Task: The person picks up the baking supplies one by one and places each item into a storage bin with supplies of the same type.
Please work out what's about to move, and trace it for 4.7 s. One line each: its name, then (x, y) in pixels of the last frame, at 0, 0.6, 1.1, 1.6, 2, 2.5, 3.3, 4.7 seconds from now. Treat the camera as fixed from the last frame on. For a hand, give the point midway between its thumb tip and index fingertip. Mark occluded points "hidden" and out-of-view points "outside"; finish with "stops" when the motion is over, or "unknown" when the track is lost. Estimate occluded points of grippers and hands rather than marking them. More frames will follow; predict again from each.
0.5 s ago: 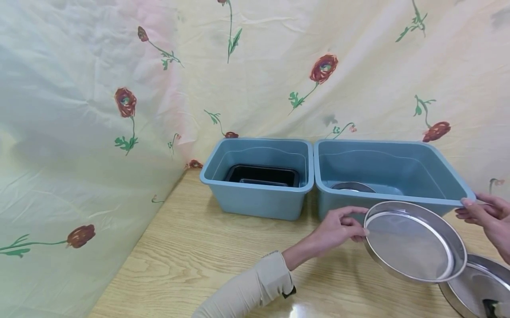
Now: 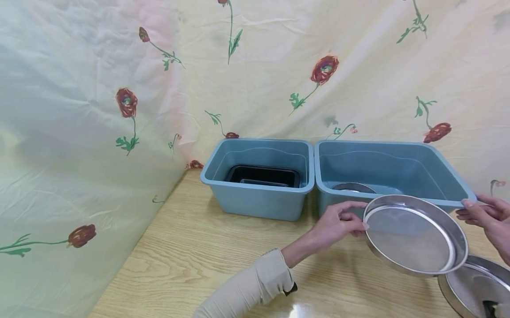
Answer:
round metal sieve: (415, 235) (416, 231) (415, 222) (410, 209) (405, 202) (401, 198) (392, 186) (385, 171)
left hand: (378, 217) (378, 213) (376, 205) (373, 197) (371, 192) (369, 188) (363, 179) (361, 167)

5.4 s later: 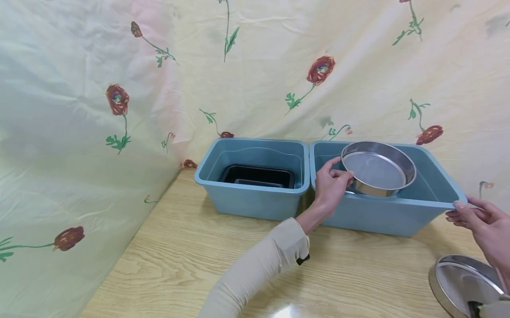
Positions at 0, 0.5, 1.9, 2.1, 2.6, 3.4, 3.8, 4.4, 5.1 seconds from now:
round metal sieve: (379, 169) (375, 165) (349, 186) stops
left hand: (356, 164) (355, 161) (382, 203) (385, 210) (390, 227) (406, 242) (413, 249) (420, 258) (432, 268)

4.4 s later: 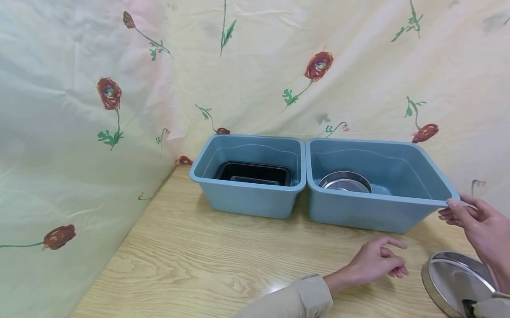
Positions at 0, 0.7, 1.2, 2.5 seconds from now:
left hand: (415, 255) (426, 266) (438, 276) (441, 277)

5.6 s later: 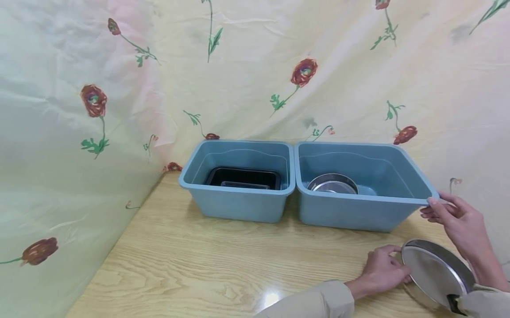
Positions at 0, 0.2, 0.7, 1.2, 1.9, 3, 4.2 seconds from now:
round metal sieve: (438, 276) (438, 275) (433, 271) (427, 269) (412, 260) (420, 262) (417, 246)
left hand: (418, 261) (416, 260) (407, 254) (399, 252) (386, 245) (389, 245) (384, 230)

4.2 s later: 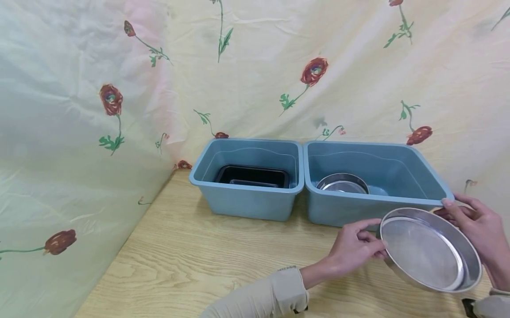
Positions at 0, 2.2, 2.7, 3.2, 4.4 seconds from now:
round metal sieve: (430, 250) (420, 214) (404, 198) (393, 189) (371, 171)
left hand: (395, 233) (383, 202) (372, 190) (366, 183) (351, 166)

